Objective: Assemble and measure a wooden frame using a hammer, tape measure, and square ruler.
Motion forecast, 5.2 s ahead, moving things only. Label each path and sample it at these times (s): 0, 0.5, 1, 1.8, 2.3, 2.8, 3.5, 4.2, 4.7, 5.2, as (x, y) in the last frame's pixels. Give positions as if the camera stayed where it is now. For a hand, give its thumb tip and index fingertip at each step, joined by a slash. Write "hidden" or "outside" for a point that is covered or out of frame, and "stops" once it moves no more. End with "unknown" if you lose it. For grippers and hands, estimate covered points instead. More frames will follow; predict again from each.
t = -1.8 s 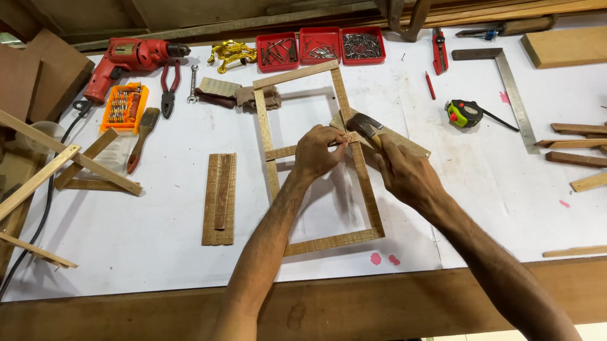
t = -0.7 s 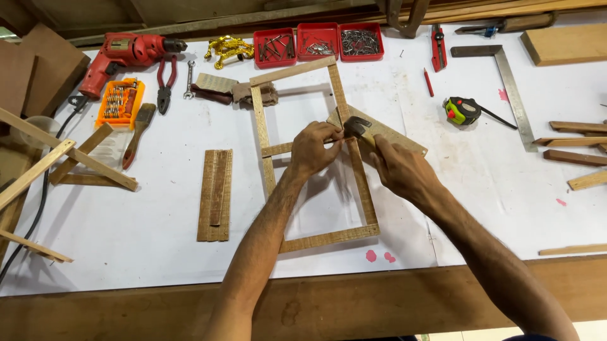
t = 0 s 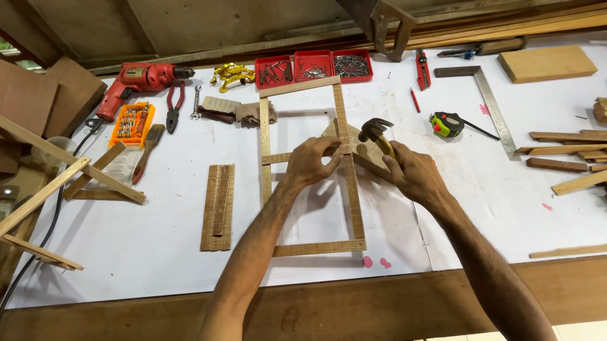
wooden frame: (309, 166) (317, 165) (323, 165) (325, 163) (324, 162) (324, 162) (324, 162) (324, 162) (324, 162) (325, 171)
claw hammer with wooden handle: (392, 153) (411, 158) (456, 163) (455, 179) stops
black and neon green tape measure: (447, 124) (447, 124) (447, 124) (447, 124) (447, 124) (438, 100) (446, 105) (341, 151) (323, 126) (289, 127)
red pencil: (414, 99) (414, 99) (414, 99) (414, 99) (414, 99) (414, 99) (449, 75) (389, 122) hidden hidden
left hand: (342, 158)/(339, 144) (350, 170)/(341, 170) (356, 183)/(347, 183) (371, 161)/(363, 159) (397, 112)/(393, 111) (407, 102)/(404, 100) (439, 124)/(424, 85) (341, 154)/(346, 145) (338, 124)/(326, 115) (304, 129)/(299, 133)
right hand: (386, 158)/(388, 145) (404, 162)/(408, 149) (445, 162)/(452, 152) (436, 171)/(446, 160) (429, 127)/(440, 103) (413, 98)/(429, 94) (449, 76)/(447, 85) (393, 119)/(401, 108) (338, 120)/(339, 122) (360, 87)/(363, 88)

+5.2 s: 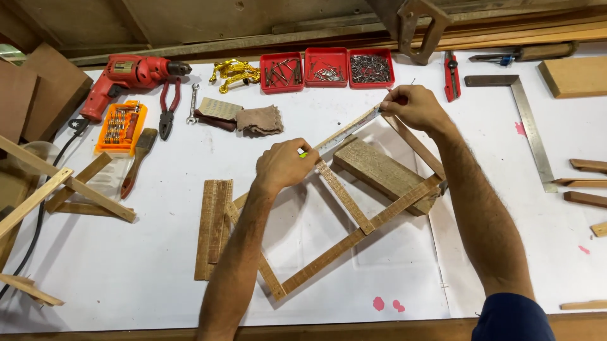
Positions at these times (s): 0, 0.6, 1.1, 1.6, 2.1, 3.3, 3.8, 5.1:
wooden frame: (337, 197) (332, 196) (343, 202) (357, 218) (354, 218) (355, 222) (357, 224) (359, 225)
black and neon green tape measure: (300, 154) (293, 172) (298, 178) (302, 184) (307, 190) (294, 187) (297, 193) (298, 196)
red pencil: hidden (389, 103) (410, 100) (432, 124) (427, 122) (412, 120) (412, 121) (384, 141)
left hand: (316, 156)/(310, 158) (313, 160)/(302, 169) (313, 162)/(300, 173) (337, 180)/(318, 186) (324, 177)/(313, 189) (317, 169)/(317, 176) (327, 176)/(324, 181) (330, 178)/(322, 187)
right hand: (382, 105)/(386, 105) (375, 109)/(377, 108) (395, 107)/(397, 105) (415, 131)/(416, 130) (410, 132)/(411, 130) (398, 124)/(400, 126) (401, 124)/(403, 129) (374, 141)/(369, 140)

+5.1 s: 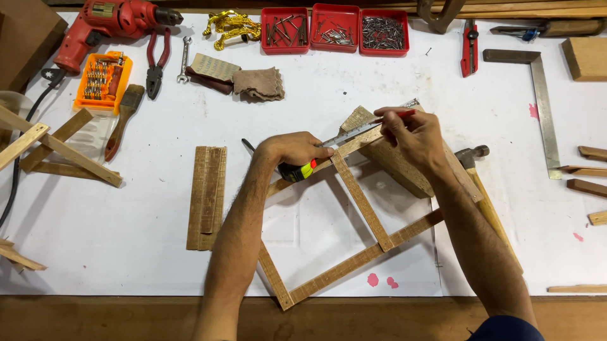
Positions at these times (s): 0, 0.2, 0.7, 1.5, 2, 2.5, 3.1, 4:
black and neon green tape measure: (298, 169) (297, 170) (287, 167) (300, 184) (309, 186) (312, 196) (315, 190) (313, 191)
red pencil: (396, 116) (384, 125) (376, 133) (445, 100) (448, 105) (444, 105) (443, 106) (440, 103)
left hand: (333, 152)/(323, 161) (333, 152)/(320, 164) (321, 142)/(317, 154) (330, 154)/(316, 176) (337, 158)/(322, 175) (340, 162)/(321, 179) (333, 160)/(310, 167) (332, 162)/(316, 171)
right hand: (386, 116)/(380, 113) (368, 129)/(365, 131) (360, 135)/(360, 132) (418, 109)/(419, 104) (418, 112)/(422, 105) (423, 112)/(422, 108) (422, 114)/(421, 110) (416, 122)/(423, 109)

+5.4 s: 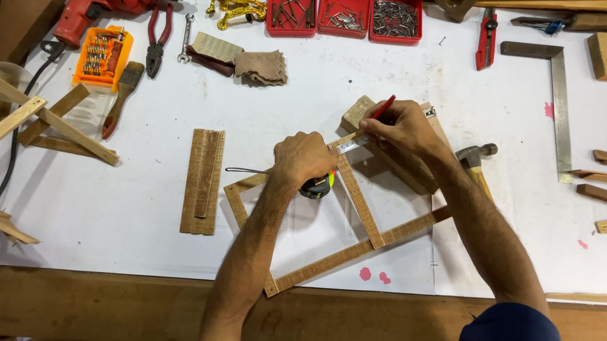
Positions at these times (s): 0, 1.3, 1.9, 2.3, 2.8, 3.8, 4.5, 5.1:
black and neon green tape measure: (317, 185) (316, 188) (316, 189) (317, 190) (318, 190) (323, 188) (298, 166) (273, 137)
red pencil: (378, 113) (376, 115) (375, 116) (375, 118) (376, 116) (403, 123) (332, 139) (341, 130)
left hand: (335, 155)/(319, 165) (335, 156)/(318, 168) (334, 156)/(318, 168) (335, 157)/(318, 168) (335, 157)/(319, 168) (347, 162)/(335, 126) (330, 155)/(320, 131) (288, 123)/(284, 115)
right hand: (364, 125)/(363, 124) (362, 127)/(364, 125) (360, 131)/(363, 129) (361, 133)/(363, 129) (361, 132)/(363, 131) (390, 137)/(384, 123) (326, 152)/(310, 141) (332, 140)/(324, 129)

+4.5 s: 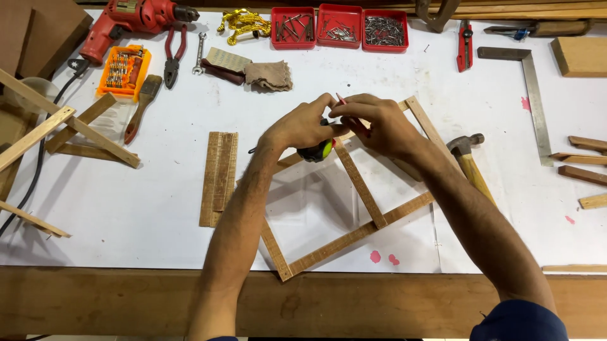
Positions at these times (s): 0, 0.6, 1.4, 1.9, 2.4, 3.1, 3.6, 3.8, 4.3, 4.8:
wooden frame: (355, 186) (355, 186) (355, 186) (355, 186) (355, 186) (355, 186) (364, 172) (360, 168) (360, 164) (361, 159)
black and neon green tape measure: (315, 149) (287, 130) (287, 109) stops
red pencil: (350, 112) (352, 114) hidden hidden (600, 98) (477, 136) (428, 142) (420, 140) (423, 134) (418, 127)
metal try square with dark handle: (535, 95) (535, 95) (535, 95) (560, 78) (583, 76) (424, 93) (400, 126) (388, 130) (390, 125) (388, 122)
left hand: (347, 129)/(335, 113) (303, 114)/(299, 107) (455, 137)/(454, 131) (526, 130)/(534, 119) (545, 114)/(545, 104) (439, 89)/(440, 84) (367, 134)/(359, 115) (359, 118)/(358, 106) (357, 115)/(359, 97) (356, 113)/(352, 88)
right hand: (344, 125)/(331, 115) (345, 124)/(338, 115) (473, 130)/(482, 127) (547, 118)/(563, 114) (567, 102)/(578, 99) (440, 146)/(461, 132) (402, 157)/(413, 145) (396, 160)/(408, 149) (398, 151)/(411, 136) (396, 150)/(408, 135)

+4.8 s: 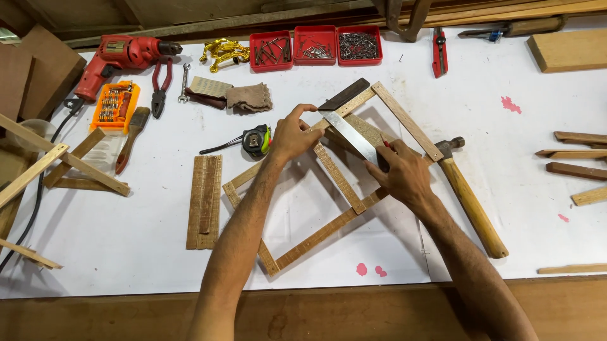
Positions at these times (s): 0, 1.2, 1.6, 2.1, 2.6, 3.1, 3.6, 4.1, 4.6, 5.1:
red pencil: (385, 141) hidden hidden hidden hidden hidden (348, 67) (349, 74) (351, 78) (350, 80)
metal try square with dark handle: (356, 139) (348, 139) (345, 133) (339, 132) (339, 131) (338, 130) (362, 140) (362, 141) (355, 147) (354, 148)
left hand: (321, 134)/(315, 109) (321, 126)/(322, 101) (321, 126)/(320, 100) (321, 126)/(317, 97) (322, 127)/(319, 99) stops
right hand: (366, 167)/(376, 150) (346, 158)/(367, 156) (344, 139)/(354, 139) (343, 140)/(351, 140) (345, 141)/(355, 142) (344, 141)/(356, 143) (339, 85)/(343, 76) (345, 93)/(349, 89) stops

